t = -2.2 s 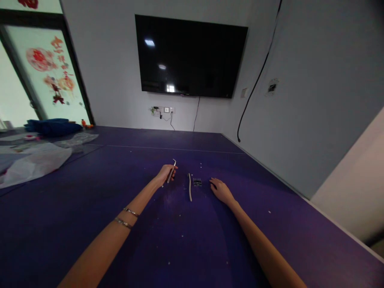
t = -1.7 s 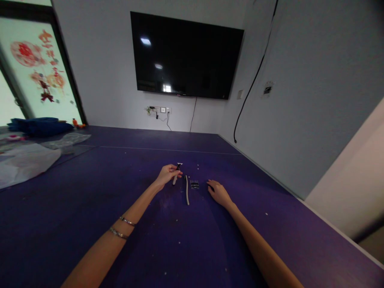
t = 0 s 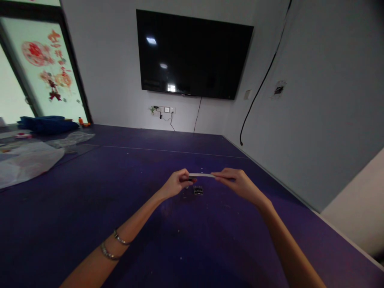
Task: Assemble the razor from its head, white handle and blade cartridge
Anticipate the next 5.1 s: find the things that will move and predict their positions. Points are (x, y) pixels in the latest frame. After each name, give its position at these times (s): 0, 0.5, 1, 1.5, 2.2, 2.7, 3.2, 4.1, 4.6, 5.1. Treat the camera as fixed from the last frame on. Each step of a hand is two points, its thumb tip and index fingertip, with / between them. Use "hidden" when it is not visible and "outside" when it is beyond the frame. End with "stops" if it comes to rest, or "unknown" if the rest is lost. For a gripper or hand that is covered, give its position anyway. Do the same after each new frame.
long white cleaning brush: (205, 175) (207, 172) (204, 173) (204, 177) (206, 175) (209, 177) (209, 175) (206, 174) (203, 179) (211, 165)
right hand: (218, 179)/(211, 175) (219, 176)/(213, 171) (216, 176)/(210, 172) (217, 179)/(211, 174) (218, 178)/(212, 174) (218, 180)/(213, 175) (219, 179)/(214, 174) (218, 178)/(212, 174) (216, 180)/(210, 175) (221, 172)/(215, 165)

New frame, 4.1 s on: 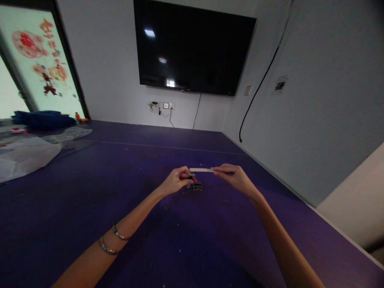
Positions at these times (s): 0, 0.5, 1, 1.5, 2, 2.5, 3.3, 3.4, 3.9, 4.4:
razor handle with white grip and metal head: (190, 178) (189, 180) (188, 181) (181, 170) (184, 170) (185, 170) stops
long white cleaning brush: (205, 170) (202, 174) (210, 161) (203, 163) (199, 184) (201, 185) (194, 192) (198, 186) (194, 189) (189, 196)
left hand: (195, 182)/(190, 179) (195, 184)/(191, 180) (194, 179)/(188, 176) (190, 170)/(188, 171) (185, 169)/(187, 172) (187, 171)/(189, 174) (189, 174)/(190, 176) stops
right hand: (216, 173)/(211, 169) (214, 175)/(208, 171) (220, 167)/(214, 161) (205, 173)/(202, 161) (200, 191)/(198, 179) (200, 192)/(200, 181) (192, 200)/(195, 186) (194, 197)/(197, 183) (191, 198)/(195, 184) (186, 204)/(190, 188)

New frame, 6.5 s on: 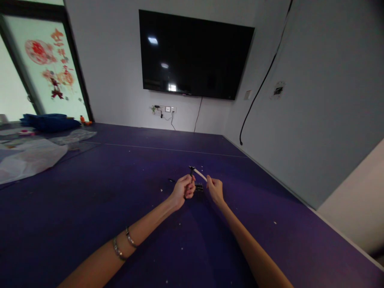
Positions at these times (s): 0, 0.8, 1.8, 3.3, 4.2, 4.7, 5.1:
long white cleaning brush: (203, 177) (206, 176) (192, 186) (190, 193) (196, 186) (211, 162) (207, 169)
left hand: (193, 176)/(194, 180) (192, 177)/(194, 181) (190, 174)/(191, 178) (191, 176)/(191, 178) (193, 177)/(192, 180) (187, 173)/(190, 173) (190, 174)/(195, 173)
right hand: (208, 174)/(208, 187) (211, 175)/(211, 186) (191, 190)/(189, 194) (190, 195)/(187, 200) (193, 193)/(192, 198) (209, 168)/(206, 168) (211, 168)/(213, 178)

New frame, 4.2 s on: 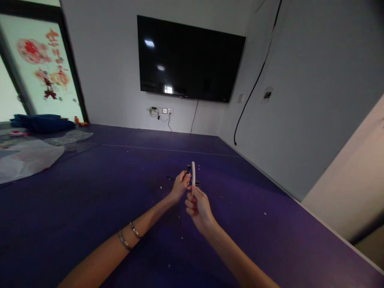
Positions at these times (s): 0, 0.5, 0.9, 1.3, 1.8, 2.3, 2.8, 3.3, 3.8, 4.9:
razor handle with white grip and metal head: (187, 173) (183, 171) (186, 170) (182, 171) (184, 171) (186, 171) (189, 172) (185, 179) (187, 181) (187, 183)
long white cleaning brush: (194, 181) (206, 158) (203, 165) (198, 169) (198, 169) (202, 167) (203, 166) (200, 165) (199, 166) (201, 169)
left hand: (190, 174)/(190, 178) (185, 171)/(188, 171) (187, 171)/(192, 170) (187, 170)/(191, 169) (187, 171)/(192, 169) (188, 172)/(192, 170) (190, 172)/(195, 171) (188, 173)/(189, 174) (190, 175)/(190, 177) (191, 176)/(191, 178)
right hand: (191, 187)/(190, 192) (205, 164)/(203, 164) (207, 165)/(209, 174) (202, 170)/(203, 173) (203, 170)/(204, 174) (205, 168)/(206, 173) (207, 169)/(209, 175) (204, 167)/(202, 168) (202, 168)/(201, 168) (204, 170)/(203, 171)

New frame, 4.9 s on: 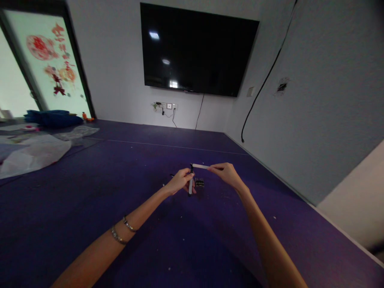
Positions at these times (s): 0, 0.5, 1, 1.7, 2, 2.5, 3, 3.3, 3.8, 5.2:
razor handle with white grip and metal head: (191, 181) (191, 180) (188, 173) (189, 175) (189, 176) (191, 178) (190, 178) (190, 180) (191, 179) (193, 176)
long white cleaning brush: (206, 167) (207, 168) (212, 164) (193, 196) stops
dark razor blade cartridge: (200, 181) (200, 181) (200, 181) (200, 181) (200, 181) (200, 181) (201, 181) (202, 180) (202, 170) (195, 164)
left hand: (195, 174)/(194, 176) (195, 174)/(194, 176) (191, 168)/(191, 169) (192, 170)/(193, 170) (193, 171)/(193, 172) (194, 173)/(194, 174) (195, 174)/(195, 175) (195, 175)/(195, 176) (194, 174)/(195, 175) (200, 182)/(191, 177)
right hand: (209, 168)/(207, 169) (210, 169)/(208, 170) (211, 162)/(207, 165) (193, 189)/(195, 192) (196, 181)/(199, 186) (201, 182)/(200, 181) (202, 182)/(201, 181) (203, 179)/(201, 179) (204, 168)/(202, 168) (200, 164)/(199, 156)

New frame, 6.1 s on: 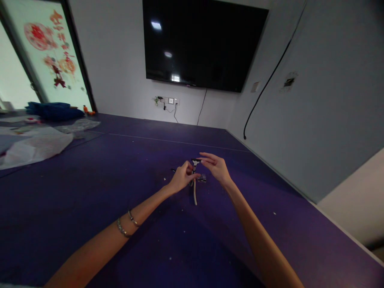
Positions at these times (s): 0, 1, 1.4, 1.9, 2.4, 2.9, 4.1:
right hand: (202, 161)/(199, 154) (202, 162)/(201, 156) (202, 162)/(200, 156) (202, 161)/(201, 156) (202, 162)/(202, 159) (202, 162)/(205, 161) (202, 161)/(207, 160)

